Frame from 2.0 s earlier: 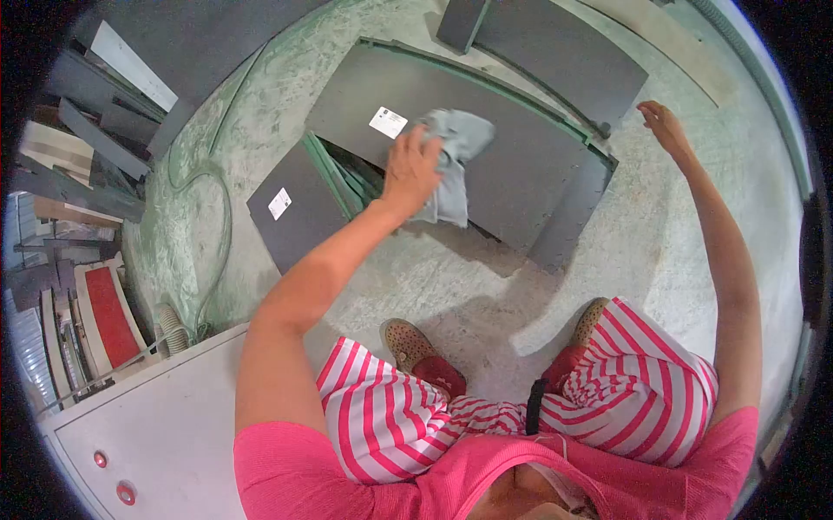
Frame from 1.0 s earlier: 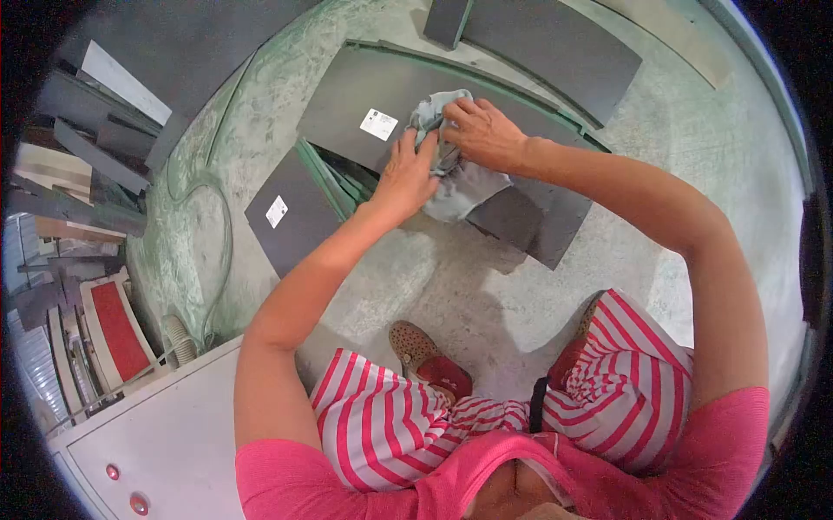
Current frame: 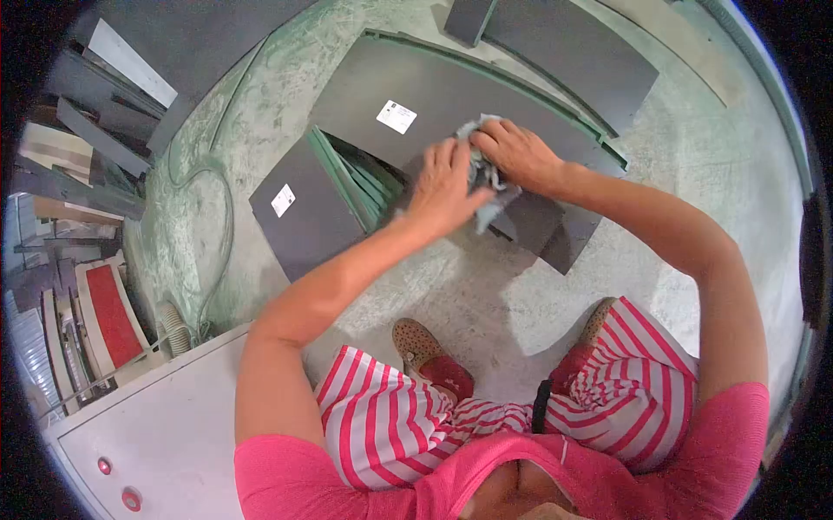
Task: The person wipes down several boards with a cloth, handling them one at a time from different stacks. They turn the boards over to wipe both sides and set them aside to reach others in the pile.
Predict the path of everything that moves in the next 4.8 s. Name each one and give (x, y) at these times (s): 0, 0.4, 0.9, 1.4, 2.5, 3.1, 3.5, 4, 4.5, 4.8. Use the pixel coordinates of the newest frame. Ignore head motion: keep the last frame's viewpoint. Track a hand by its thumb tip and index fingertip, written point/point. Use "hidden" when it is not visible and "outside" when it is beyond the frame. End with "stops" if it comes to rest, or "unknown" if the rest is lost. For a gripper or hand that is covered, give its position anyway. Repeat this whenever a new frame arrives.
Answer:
light grey-blue cloth: (487, 172) (484, 111) (463, 91) (360, 126) (485, 123) (468, 136) (395, 123) (327, 41) (397, 81) (496, 97)
left hand: (476, 180)/(464, 145) (473, 120)/(467, 93) (452, 97)/(445, 75) (357, 134)/(340, 119) (465, 119)/(465, 102) (441, 147)/(445, 121) (382, 140)/(376, 116) (313, 41)/(286, 31) (391, 108)/(378, 86) (484, 134)/(479, 103)
right hand: (494, 157)/(477, 139) (502, 105)/(482, 77) (503, 110)/(488, 78) (505, 124)/(487, 98) (513, 106)/(492, 88) (523, 121)/(498, 101) (523, 123)/(499, 103) (521, 126)/(497, 105) (521, 126)/(499, 105) (527, 134)/(517, 125)

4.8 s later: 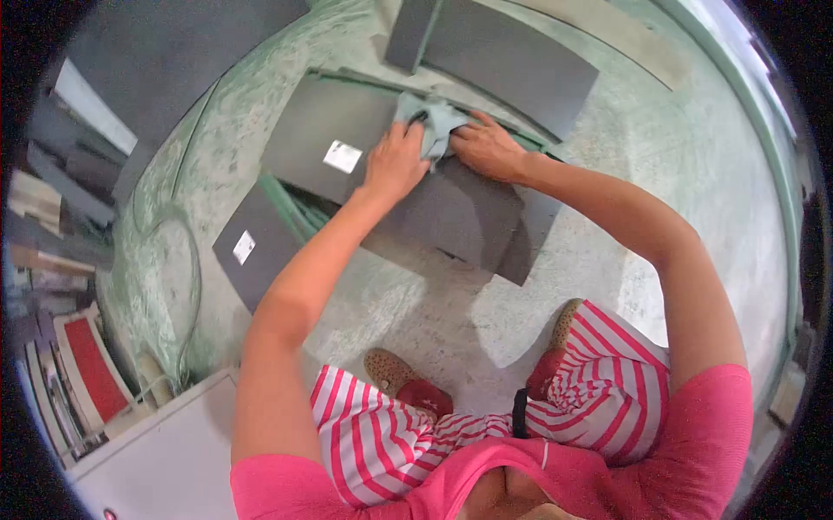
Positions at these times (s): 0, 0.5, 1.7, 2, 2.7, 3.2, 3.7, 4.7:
light grey-blue cloth: (432, 122) (443, 160) outside (554, 19) (504, 81) (345, 202) (373, 182) (384, 133)
left hand: (423, 161)/(415, 131) (444, 172)/(437, 161) (426, 129)/(407, 87) (427, 125)/(407, 82) (415, 202)/(400, 165) (277, 273)/(260, 253) (369, 194)/(338, 150) (363, 145)/(361, 125)
right hand: (466, 154)/(455, 146) (460, 195)/(434, 147) (484, 0)/outside (549, 28)/(552, 8) (496, 71)/(496, 49) (369, 229)/(329, 219) (379, 183)/(345, 152) (463, 188)/(441, 154)

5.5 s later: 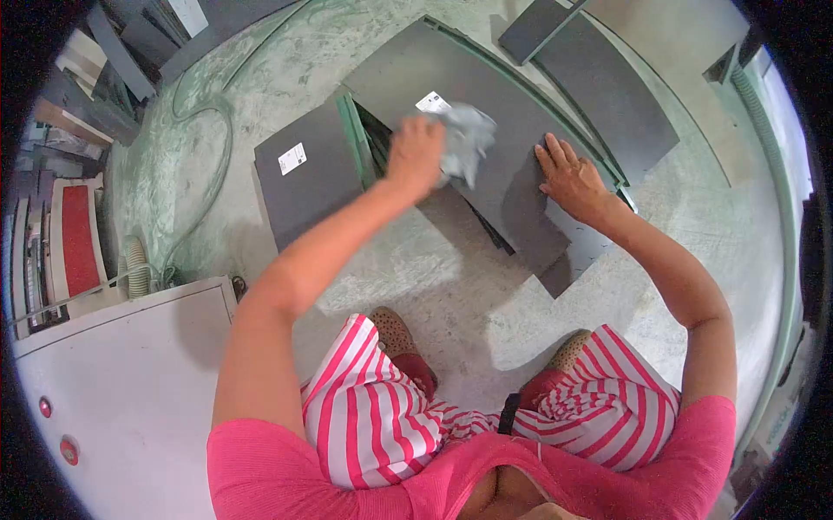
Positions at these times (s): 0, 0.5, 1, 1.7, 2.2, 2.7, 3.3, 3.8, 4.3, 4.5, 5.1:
light grey-blue cloth: (461, 140) (447, 64) (528, 132) (315, 146) (309, 134) (285, 162) (297, 143) (341, 104) (524, 184) (517, 164) (517, 134)
left hand: (431, 153)/(435, 135) (433, 75)/(428, 59) (498, 139)/(517, 120) (310, 176)/(305, 148) (303, 167)/(302, 134) (284, 197)/(279, 168) (289, 174)/(284, 144) (327, 122)/(321, 90) (505, 209)/(527, 197) (489, 164)/(507, 155) (482, 161)/(505, 140)
right hand: (546, 188)/(542, 146) (545, 184)/(540, 144) (564, 199)/(567, 180) (542, 193)/(526, 153) (540, 189)/(526, 152) unknown

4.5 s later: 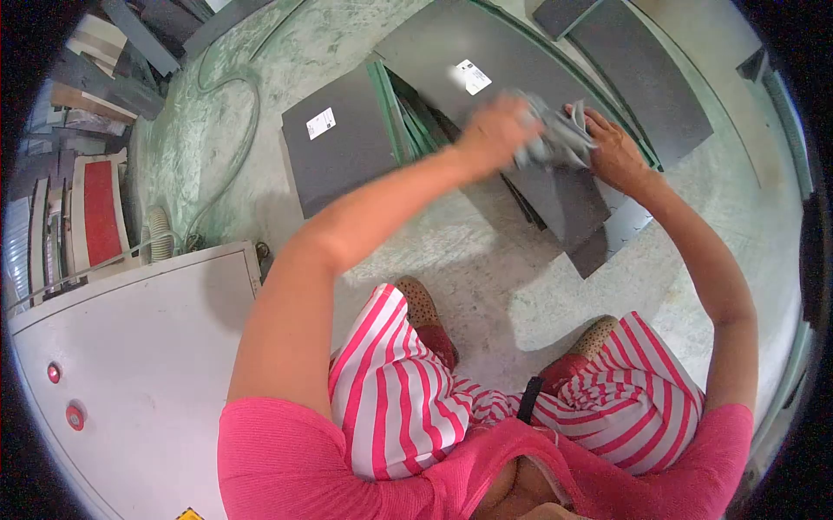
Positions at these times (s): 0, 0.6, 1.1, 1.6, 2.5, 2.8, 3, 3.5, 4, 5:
light grey-blue cloth: (552, 135) (552, 106) (545, 118) (505, 204) (524, 126) (555, 92) (554, 96) (560, 121) (537, 132) (471, 17)
grey cloth piece: hidden hidden hidden (561, 107) (591, 106) hidden hidden hidden hidden hidden
left hand: (523, 133)/(541, 125) (516, 130)/(540, 110) (549, 118)/(539, 89) (530, 146)/(518, 91) (531, 72)/(534, 82) (510, 68)/(503, 58) (530, 81)/(524, 67) (543, 132)/(553, 94) (531, 105)/(521, 91) (484, 44)/(471, 25)
right hand: (588, 156)/(567, 123) (586, 146)/(576, 120) (557, 131)/(548, 93) (571, 92)/(566, 80) (563, 162)/(553, 137) (564, 166)/(556, 142) (561, 164)/(555, 143) (585, 167)/(576, 141) (566, 120)/(565, 97) (582, 134)/(574, 103)

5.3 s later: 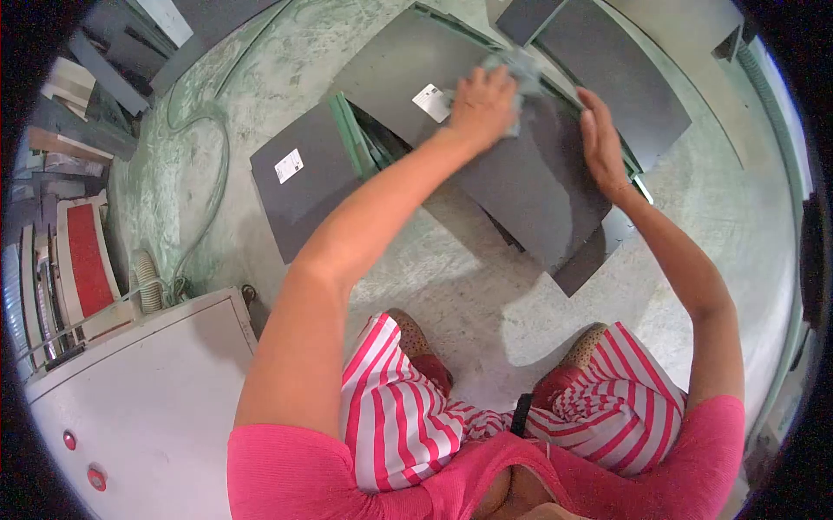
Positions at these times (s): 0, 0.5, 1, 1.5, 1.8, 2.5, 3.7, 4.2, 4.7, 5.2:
light grey-blue cloth: (510, 81) (443, 56) (500, 123) (458, 148) (562, 221) (445, 54) (510, 104) (488, 193) (302, 138) (313, 152)
left hand: (514, 114)/(510, 84) (444, 86)/(443, 60) (480, 156)/(497, 128) (447, 184)/(454, 158) (531, 243)/(553, 223) (450, 78)/(447, 56) (489, 128)/(503, 110) (469, 215)/(486, 192) (309, 142)/(299, 127) (321, 164)/(313, 146)
right hand: (585, 113)/(581, 91) (531, 126)/(525, 94) (533, 134)/(524, 104) (531, 134)/(523, 108) (533, 131)/(521, 106) (507, 182)/(494, 150) (479, 199)/(461, 171) (500, 179)/(484, 160) (498, 135)/(488, 107) (501, 132)/(488, 107)

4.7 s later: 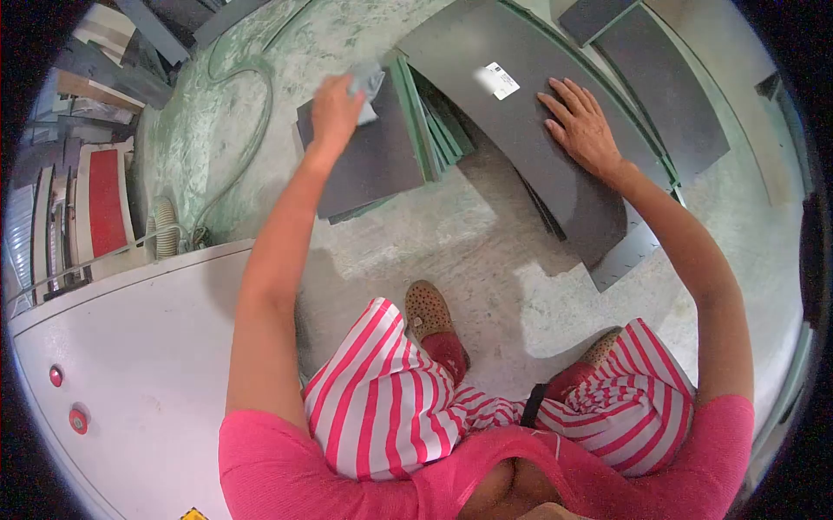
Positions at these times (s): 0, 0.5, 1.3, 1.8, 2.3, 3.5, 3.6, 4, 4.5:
light grey-blue cloth: (362, 88) (371, 103) (336, 110) (349, 160) (310, 109) (318, 120) (332, 136) (363, 146) (379, 116)
left hand: (364, 96)/(356, 81) (373, 120)/(367, 101) (348, 125)/(332, 101) (358, 184)/(344, 159) (323, 125)/(308, 109) (329, 134)/(313, 119) (342, 156)/(326, 137) (369, 170)/(358, 146) (385, 140)/(375, 116)

